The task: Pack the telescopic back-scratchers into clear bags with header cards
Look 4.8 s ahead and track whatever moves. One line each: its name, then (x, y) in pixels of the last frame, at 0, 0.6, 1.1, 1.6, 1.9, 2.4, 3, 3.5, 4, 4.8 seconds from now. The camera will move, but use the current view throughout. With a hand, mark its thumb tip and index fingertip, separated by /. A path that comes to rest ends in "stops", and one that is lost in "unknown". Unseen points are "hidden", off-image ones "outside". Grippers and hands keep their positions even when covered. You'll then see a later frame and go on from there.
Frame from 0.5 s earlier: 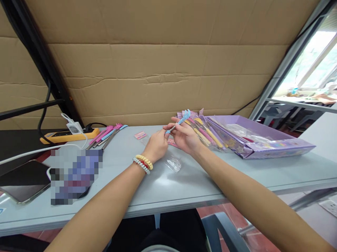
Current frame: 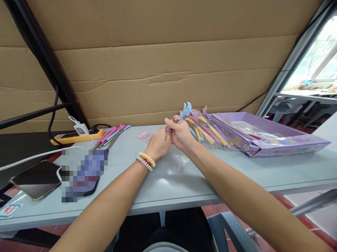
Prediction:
blue claw telescopic back-scratcher: (180, 118) (192, 121) (195, 119) (198, 116) (192, 115) (194, 120) (203, 117) (205, 113) (196, 121) (190, 123)
light blue handle grip: (168, 129) (177, 135) (177, 134) (178, 138) (174, 136) (171, 137) (172, 135) (132, 123) (126, 129) hidden
left hand: (171, 130)/(172, 131) (183, 133)/(178, 132) (187, 133)/(178, 139) (192, 143)/(171, 147) (186, 140)/(178, 144) (183, 146)/(177, 142) (184, 142)/(168, 146) (131, 129)/(133, 127) (129, 137)/(127, 135) (140, 138)/(135, 136)
right hand: (166, 119)/(176, 120) (174, 120)/(183, 118) (177, 116)/(185, 115) (179, 112)/(188, 112) (180, 115)/(184, 113) (169, 125)/(186, 129) (181, 116)/(197, 124) (201, 109)/(203, 116) (194, 112)/(191, 118) (185, 127)/(186, 120)

